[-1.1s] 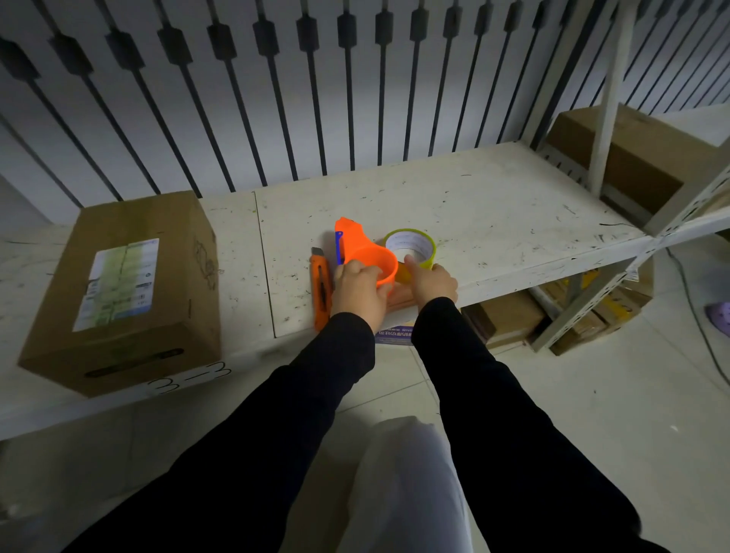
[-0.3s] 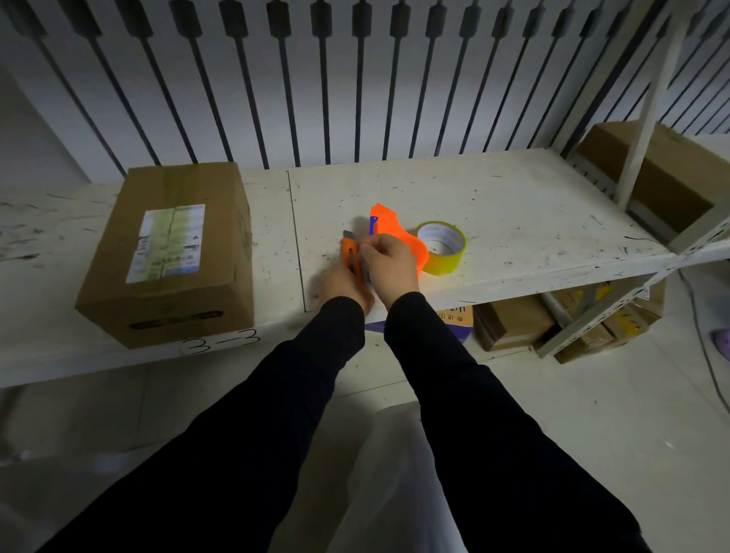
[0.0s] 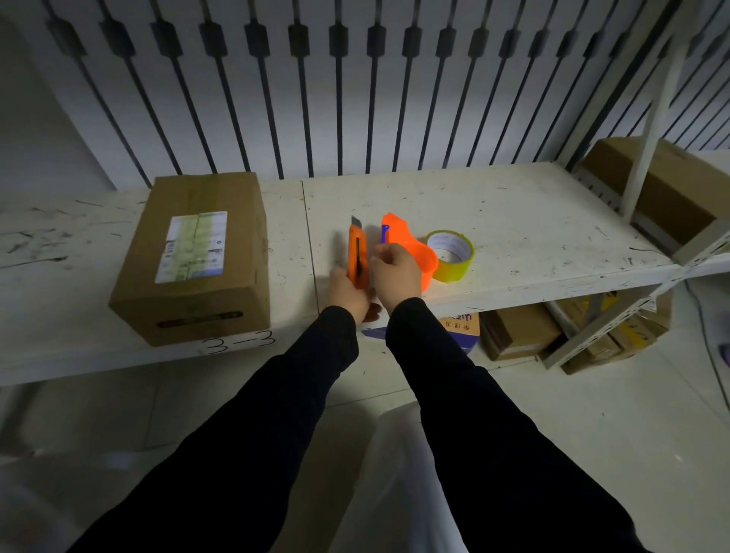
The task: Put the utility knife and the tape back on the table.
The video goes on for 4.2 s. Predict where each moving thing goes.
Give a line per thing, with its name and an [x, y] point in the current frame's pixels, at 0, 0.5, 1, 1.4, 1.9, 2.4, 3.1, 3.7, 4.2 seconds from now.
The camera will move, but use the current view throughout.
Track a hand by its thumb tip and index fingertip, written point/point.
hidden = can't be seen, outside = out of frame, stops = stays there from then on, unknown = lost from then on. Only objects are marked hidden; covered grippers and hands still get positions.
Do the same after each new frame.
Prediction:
orange utility knife: [358, 258] [349, 241] [317, 244] [324, 245] [333, 257] [346, 286] [353, 275] [340, 283] [340, 283]
cardboard box with white label: [196, 255] [196, 255] [196, 255] [196, 255] [196, 255] [196, 255] [196, 255] [202, 253] [237, 251]
left hand: [367, 281]/[365, 283] [333, 256]/[358, 266] [318, 258]/[350, 273] [322, 262]/[337, 272] [334, 282]/[350, 270] [355, 310]/[365, 305] [358, 295]/[351, 271] [165, 269]/[107, 246] [195, 283]/[164, 270]
right hand: [377, 257]/[372, 248] [340, 254]/[328, 264] [310, 288]/[301, 268] [329, 255]/[301, 266] [336, 258]/[315, 274] [363, 297]/[357, 299] [373, 297]/[363, 294] [230, 276]/[258, 255] [260, 280]/[291, 261]

